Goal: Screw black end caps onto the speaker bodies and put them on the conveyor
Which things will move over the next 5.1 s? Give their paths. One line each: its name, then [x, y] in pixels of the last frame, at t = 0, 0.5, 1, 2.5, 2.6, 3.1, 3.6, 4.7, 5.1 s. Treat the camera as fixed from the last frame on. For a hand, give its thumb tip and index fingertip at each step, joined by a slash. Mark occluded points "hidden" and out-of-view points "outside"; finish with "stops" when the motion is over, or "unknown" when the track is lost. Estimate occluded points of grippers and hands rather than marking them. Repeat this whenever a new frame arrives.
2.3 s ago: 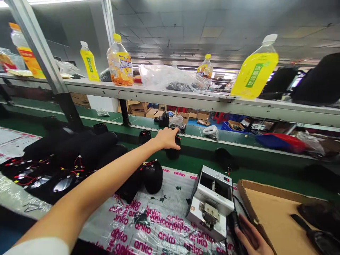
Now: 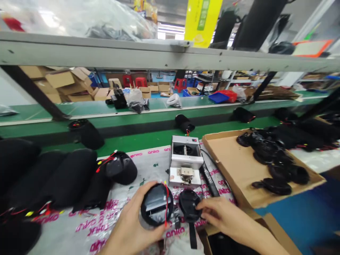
black cylindrical speaker body: [156, 206] [149, 197] [152, 202] [152, 201] [153, 201] [149, 201] [151, 203] [148, 206] [151, 202]
black end cap with strap: [190, 204] [180, 207] [177, 177] [171, 182] [173, 184] [174, 190] [174, 184] stops
left hand: [158, 217]/[154, 183] [157, 201]/[156, 192] [164, 192]/[160, 189] [158, 189]/[160, 197] [158, 189]/[160, 197] [158, 190]/[159, 196] [161, 190]/[162, 195] [153, 209]/[158, 207] [158, 204]/[163, 211]
right hand: [204, 212]/[196, 210] [178, 223]/[179, 203] [187, 174]/[173, 167] [175, 200]/[172, 171] [173, 199]/[171, 171] [179, 192]/[170, 169] [181, 192]/[170, 170] [180, 184]/[167, 170] [183, 184]/[169, 171]

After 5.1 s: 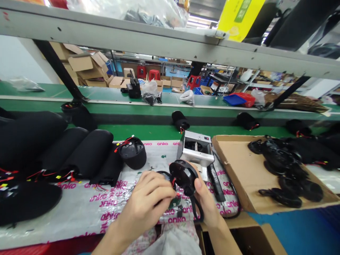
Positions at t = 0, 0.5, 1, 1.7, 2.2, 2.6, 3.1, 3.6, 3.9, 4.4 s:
black cylindrical speaker body: [164, 187] [165, 192] [163, 191] [161, 192] [163, 194] [162, 195] [162, 193] [160, 194] [162, 201] [162, 195]
black end cap with strap: [184, 176] [186, 179] [181, 184] [161, 188] [163, 192] [162, 192] [162, 190] [161, 191] [162, 198] [162, 192]
left hand: [170, 190]/[176, 197] [174, 184]/[175, 184] [169, 185]/[173, 189] [143, 183]/[150, 171] [148, 177]/[161, 171] [146, 192]/[151, 179] [152, 174]/[154, 176] [150, 176]/[163, 173] [154, 185]/[165, 180] [146, 184]/[155, 171]
right hand: [195, 177]/[180, 163] [196, 184]/[183, 165] [183, 202]/[181, 166] [153, 209]/[171, 168] [175, 195]/[179, 174] [175, 192]/[177, 177] [174, 193]/[174, 181] [173, 192]/[174, 180] [175, 201]/[175, 190] [173, 195]/[174, 182]

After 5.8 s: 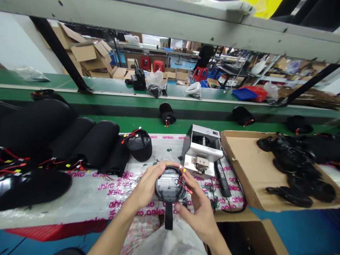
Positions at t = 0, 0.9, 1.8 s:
black electric screwdriver: [222, 178] [222, 175] [244, 163]
right hand: [175, 201]/[182, 176] [215, 164]/[217, 157] [306, 185]/[217, 158]

